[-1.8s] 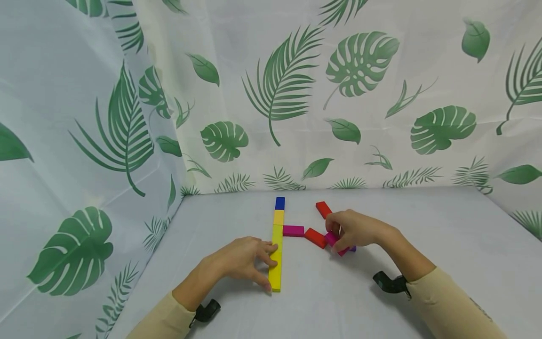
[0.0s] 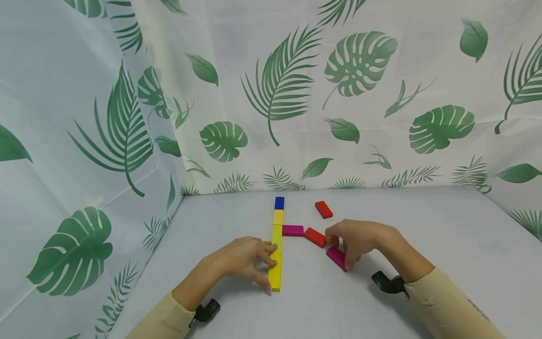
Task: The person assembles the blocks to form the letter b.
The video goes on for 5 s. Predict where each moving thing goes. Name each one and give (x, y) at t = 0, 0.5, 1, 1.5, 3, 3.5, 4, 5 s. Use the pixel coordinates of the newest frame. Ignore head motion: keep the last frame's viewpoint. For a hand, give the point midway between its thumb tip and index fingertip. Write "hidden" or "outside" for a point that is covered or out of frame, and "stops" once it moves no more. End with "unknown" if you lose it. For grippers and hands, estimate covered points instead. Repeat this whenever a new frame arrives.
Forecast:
magenta block: (339, 258) (337, 257) (335, 257) (333, 257) (330, 258) stops

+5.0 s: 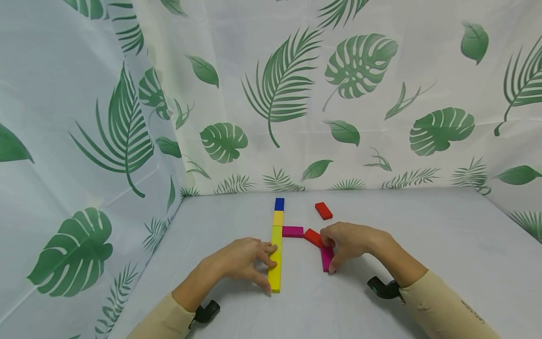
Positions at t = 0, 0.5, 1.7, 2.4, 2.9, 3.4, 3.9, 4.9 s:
purple block: hidden hidden (350, 242) (350, 242) (349, 240) (347, 237) (347, 238) (342, 234)
right hand: (336, 260) (335, 257) (340, 224) (346, 233) (348, 239) (347, 238) (346, 239) (344, 233)

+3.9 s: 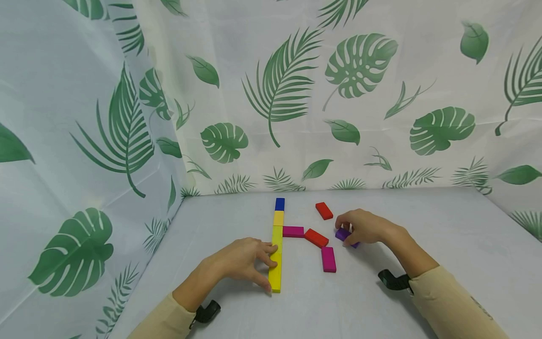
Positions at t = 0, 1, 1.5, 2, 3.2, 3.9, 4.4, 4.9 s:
purple block: (347, 237) (342, 234) (336, 235) (328, 244) (318, 257) (316, 267) (315, 274) (315, 280)
right hand: (347, 238) (344, 233) (338, 236) (329, 244) (320, 259) (317, 268) (315, 276) (314, 281)

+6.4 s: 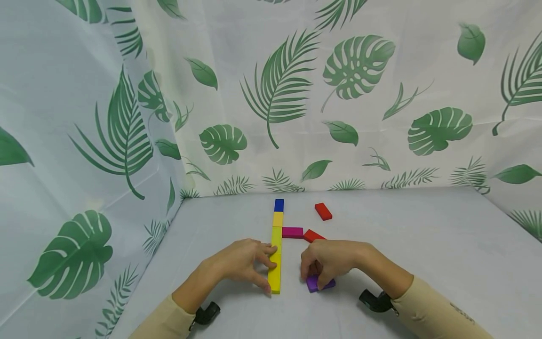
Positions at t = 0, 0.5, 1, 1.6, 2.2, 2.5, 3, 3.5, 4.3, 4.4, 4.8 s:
right hand: (318, 285) (319, 285) (319, 285) (309, 267) (305, 227) (310, 216) (315, 210) (321, 205) (327, 207) stops

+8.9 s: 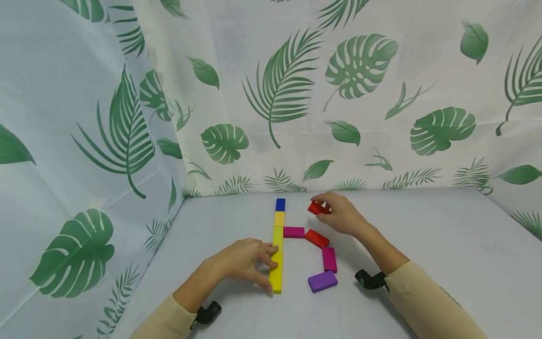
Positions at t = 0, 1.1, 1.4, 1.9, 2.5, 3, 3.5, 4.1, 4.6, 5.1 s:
red block: (318, 210) (303, 224) (301, 228) (296, 236) (295, 252) (293, 261) (292, 269) (292, 274) (293, 276) (294, 279)
right hand: (323, 209) (306, 224) (303, 229) (302, 238) (299, 251) (297, 261) (296, 269) (295, 275) stops

